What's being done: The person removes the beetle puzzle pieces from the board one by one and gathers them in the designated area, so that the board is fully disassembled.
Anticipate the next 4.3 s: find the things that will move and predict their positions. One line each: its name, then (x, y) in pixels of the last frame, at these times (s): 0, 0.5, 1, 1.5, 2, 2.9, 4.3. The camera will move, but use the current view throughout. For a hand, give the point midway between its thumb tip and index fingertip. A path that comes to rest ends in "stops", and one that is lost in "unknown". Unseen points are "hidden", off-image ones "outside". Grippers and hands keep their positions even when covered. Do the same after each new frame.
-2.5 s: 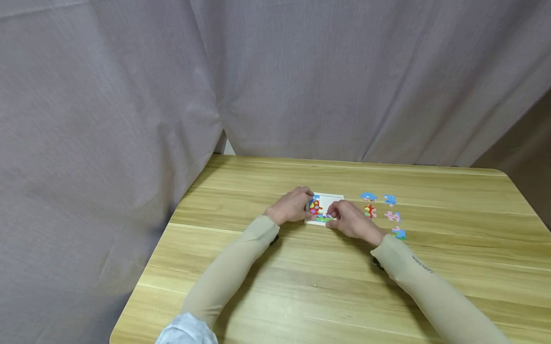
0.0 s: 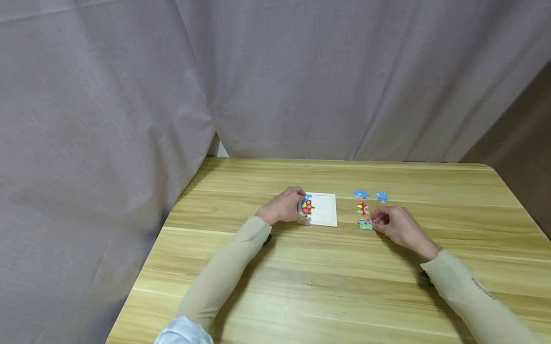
blue puzzle piece with red patch: (307, 199) (307, 199) (307, 199) (307, 199) (304, 199) (304, 198) (342, 193)
right hand: (379, 222) (379, 220) (358, 204) (323, 201) (319, 203) (319, 196) (352, 192)

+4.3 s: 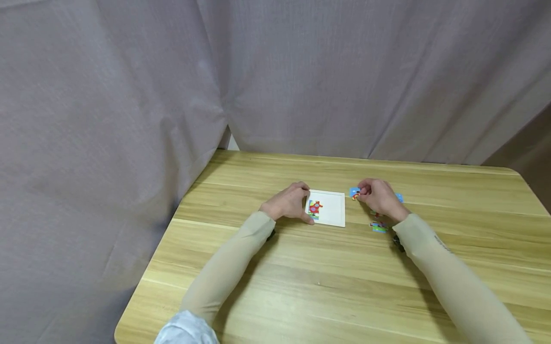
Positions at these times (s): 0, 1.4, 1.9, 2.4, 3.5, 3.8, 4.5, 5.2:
red and yellow puzzle piece: (315, 205) (315, 205) (316, 206) (317, 205) (326, 202) (335, 203) (354, 205) (357, 206)
right hand: (366, 193) (333, 205) (330, 207) (331, 205) (340, 204) (350, 205) (368, 208) (371, 209)

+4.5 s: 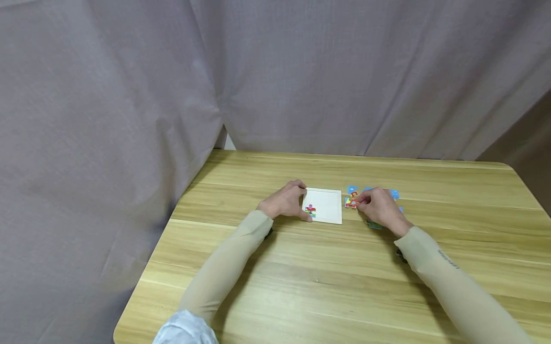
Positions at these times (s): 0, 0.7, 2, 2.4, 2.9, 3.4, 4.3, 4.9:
pink and green puzzle piece: (311, 211) (311, 211) (311, 211) (311, 211) (311, 210) (310, 210) (315, 210) (332, 211)
right hand: (365, 205) (368, 205) (334, 208) (323, 214) (324, 211) (325, 210) (329, 212) (345, 214)

